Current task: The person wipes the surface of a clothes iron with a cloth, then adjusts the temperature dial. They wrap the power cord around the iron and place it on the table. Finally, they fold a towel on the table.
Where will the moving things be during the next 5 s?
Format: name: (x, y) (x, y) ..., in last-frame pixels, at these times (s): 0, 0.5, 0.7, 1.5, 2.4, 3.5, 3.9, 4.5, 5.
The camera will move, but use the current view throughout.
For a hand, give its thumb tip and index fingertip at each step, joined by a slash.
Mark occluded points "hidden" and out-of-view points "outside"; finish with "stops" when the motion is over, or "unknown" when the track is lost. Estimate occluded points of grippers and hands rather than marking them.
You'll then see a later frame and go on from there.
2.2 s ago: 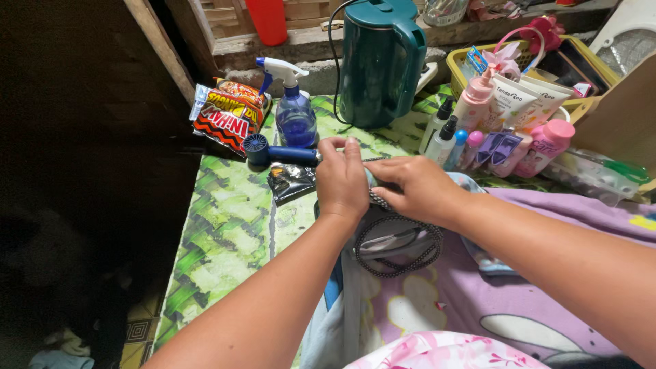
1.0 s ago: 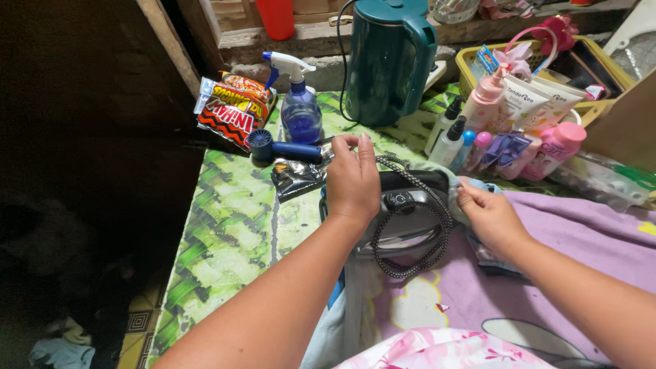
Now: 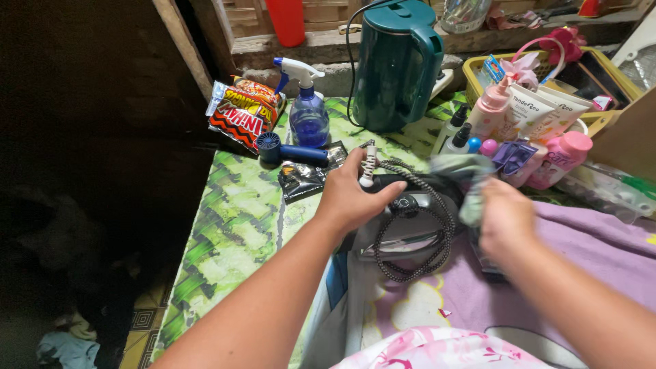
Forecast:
gray and black clothes iron with cord: (398, 220) (403, 225) (401, 237) (385, 234) (371, 228) (403, 228) (396, 212) (395, 216) (403, 220)
light blue patterned cloth: (469, 195) (468, 195) (487, 222) (473, 223) (467, 219) (487, 222) (462, 240) (477, 240) (517, 223)
left hand: (403, 186)/(371, 156) (428, 164)/(392, 174) (416, 175)/(389, 185) (400, 175)/(355, 166) (395, 170)/(348, 164) (395, 172)/(347, 164) (390, 170)/(347, 164) (388, 165)/(365, 172) (387, 165)/(342, 160)
right hand: (487, 178)/(476, 174) (457, 213)/(455, 204) (435, 232)/(434, 215) (401, 250)/(411, 255) (376, 259)/(382, 223) (448, 270)/(449, 226) (372, 309)/(365, 262) (384, 296)/(392, 254) (466, 222)/(476, 215)

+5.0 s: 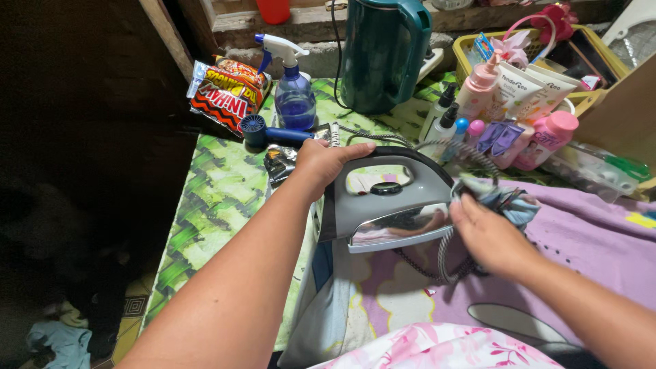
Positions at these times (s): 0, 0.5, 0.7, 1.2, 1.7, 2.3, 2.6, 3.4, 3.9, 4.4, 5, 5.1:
gray and black clothes iron with cord: (387, 205) (380, 206) (375, 206) (385, 211) (397, 211) (400, 223) (410, 200) (347, 217) (327, 224) stops
light blue patterned cloth: (499, 205) (468, 194) (468, 195) (464, 206) (502, 238) (504, 244) (515, 249) (462, 214) (434, 202) (423, 196) (425, 193) (431, 199)
left hand: (370, 149)/(326, 146) (370, 148)/(329, 147) (375, 153)/(327, 144) (376, 153)/(327, 146) (382, 161)/(337, 144) (395, 169)/(353, 142) (391, 137)/(352, 147) (334, 134)/(335, 156) (322, 135)/(321, 160) (331, 136)/(331, 159) stops
right hand: (449, 205)/(460, 198) (392, 217)/(416, 211) (379, 211)/(398, 193) (430, 241)/(438, 229) (447, 180)/(440, 180) (431, 138)/(401, 179) (451, 119)/(417, 162) (451, 158)/(443, 158) (350, 216)/(353, 221) (343, 203)/(339, 184) (345, 193)/(343, 186) (350, 204)/(354, 190)

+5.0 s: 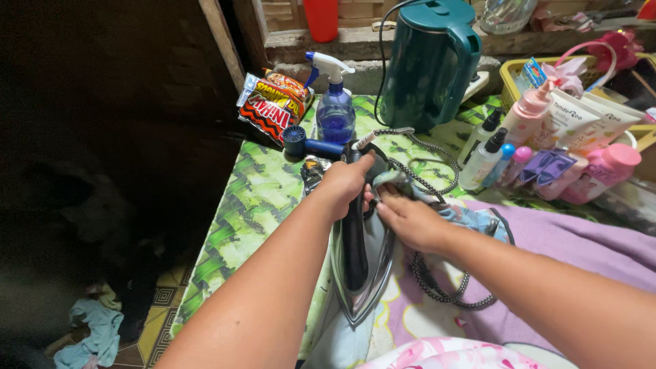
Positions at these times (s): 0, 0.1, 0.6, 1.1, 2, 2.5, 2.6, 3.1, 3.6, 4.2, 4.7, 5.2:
gray and black clothes iron with cord: (361, 241) (359, 242) (386, 227) (388, 234) (396, 239) (400, 243) (400, 242) (407, 238) stops
light blue patterned cloth: (461, 218) (467, 225) (509, 272) (499, 241) (497, 235) (500, 262) (505, 262) (503, 256) (505, 254) (497, 252) (501, 229) (487, 214)
left hand: (373, 153)/(370, 176) (373, 154)/(369, 174) (348, 144)/(353, 169) (353, 160)/(363, 181) (365, 157)/(362, 193) (361, 160)/(360, 184) (362, 160)/(362, 186) (367, 161)/(367, 187) (378, 162)/(373, 186) (377, 158)/(371, 184) (370, 160)/(367, 187) (370, 162)/(367, 186)
right hand: (378, 210)/(375, 202) (382, 221)/(386, 208) (429, 200)/(435, 207) (426, 270)/(417, 255) (422, 219)/(414, 202) (386, 183)/(386, 173) (388, 186)/(376, 168) (404, 150)/(401, 149) (403, 144)/(400, 162) (414, 177)/(418, 145) (482, 180)/(468, 186) (467, 152)/(459, 155)

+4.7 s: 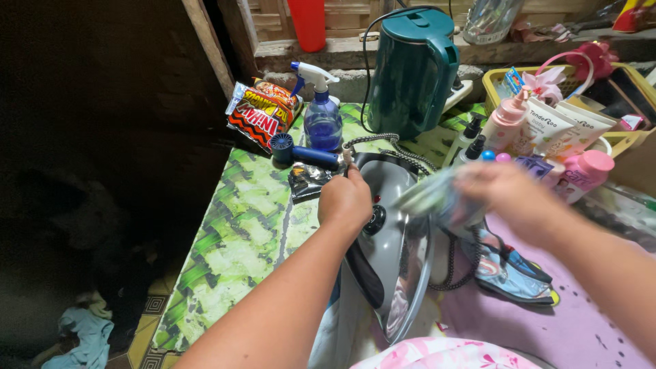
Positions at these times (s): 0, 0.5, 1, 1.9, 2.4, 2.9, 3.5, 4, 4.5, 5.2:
gray and black clothes iron with cord: (390, 244) (391, 244) (386, 247) (383, 251) (387, 254) (375, 243) (370, 244) (372, 252) (367, 251) (365, 247)
light blue patterned cloth: (477, 231) (465, 217) (478, 240) (464, 222) (451, 213) (452, 213) (426, 230) (470, 240) (462, 223) (475, 243)
left hand: (353, 165)/(352, 191) (353, 167)/(352, 191) (354, 166)/(352, 192) (346, 166)/(344, 193) (349, 168)/(346, 191) (335, 170)/(341, 201) (322, 202)/(342, 223) (333, 213)/(328, 224) (337, 217)/(322, 227) (338, 218)/(321, 228)
right hand: (459, 183)/(446, 189) (445, 157)/(438, 159) (409, 249)/(408, 217) (389, 235)/(375, 216) (371, 241)/(364, 237) (423, 226)/(408, 210) (418, 197)/(407, 182) (408, 252)/(399, 215) (392, 203)/(390, 176) (442, 347)/(412, 318)

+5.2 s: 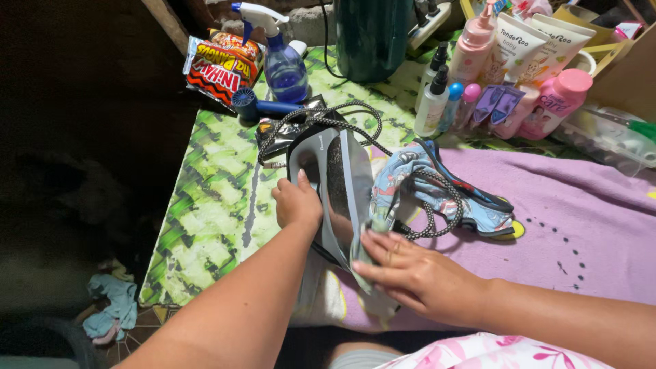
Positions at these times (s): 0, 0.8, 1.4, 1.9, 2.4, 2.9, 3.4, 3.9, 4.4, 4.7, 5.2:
gray and black clothes iron with cord: (333, 200) (359, 180) (355, 162) (365, 157) (341, 142) (363, 142) (362, 157) (329, 150) (328, 149) stops
light blue patterned cloth: (425, 184) (454, 160) (455, 221) (465, 205) (451, 203) (431, 169) (411, 159) (370, 159) (365, 150) (383, 143) (360, 142)
left hand: (301, 172)/(288, 185) (325, 159)/(344, 167) (372, 157)/(394, 164) (365, 176)/(377, 183) (341, 151)/(356, 176) (336, 85)/(333, 147) (343, 68)/(330, 122) (299, 67)/(305, 122) (307, 73)/(306, 125) (307, 78)/(302, 128) (301, 75)/(298, 126)
right hand: (392, 290)/(357, 264) (481, 96)/(463, 97) (391, 195)/(355, 175) (395, 139)/(380, 136) (376, 131)/(353, 52) (420, 80)/(412, 51) (407, 44)/(391, 48) (374, 87)/(369, 89) outside/(335, 38) (407, 46)/(376, 62) (366, 25)/(328, 40)

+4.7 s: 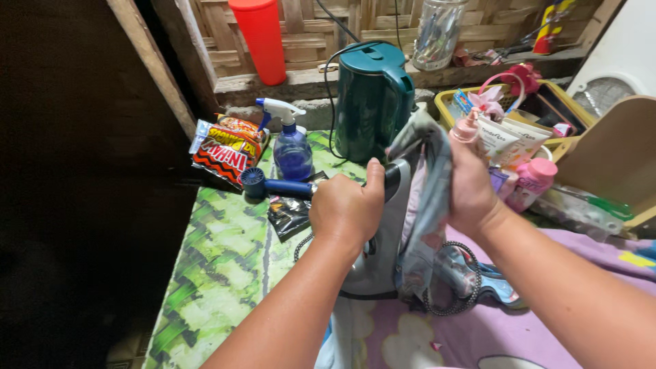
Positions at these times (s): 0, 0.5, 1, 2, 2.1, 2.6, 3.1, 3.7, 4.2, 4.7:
gray and black clothes iron with cord: (390, 223) (384, 223) (400, 231) (367, 217) (365, 216) (369, 217) (365, 211) (356, 208) (360, 229) (380, 245)
light blue patterned cloth: (430, 215) (424, 216) (434, 271) (402, 227) (398, 241) (402, 227) (418, 264) (398, 240) (402, 249) (407, 273)
left hand: (376, 162)/(358, 202) (369, 159)/(352, 200) (384, 170)/(359, 208) (344, 156)/(333, 195) (341, 155)/(332, 195) (355, 155)/(343, 197) (333, 153)/(326, 191) (334, 149)/(330, 191) (328, 172)/(332, 210) (372, 168)/(356, 171)
right hand: (447, 140)/(423, 150) (429, 126)/(394, 134) (422, 182)/(400, 191) (407, 208)/(410, 189) (404, 226)/(405, 214) (408, 139)/(404, 143) (408, 258)/(407, 262) (397, 182)/(383, 185) (384, 203)/(369, 210) (381, 225)/(369, 239)

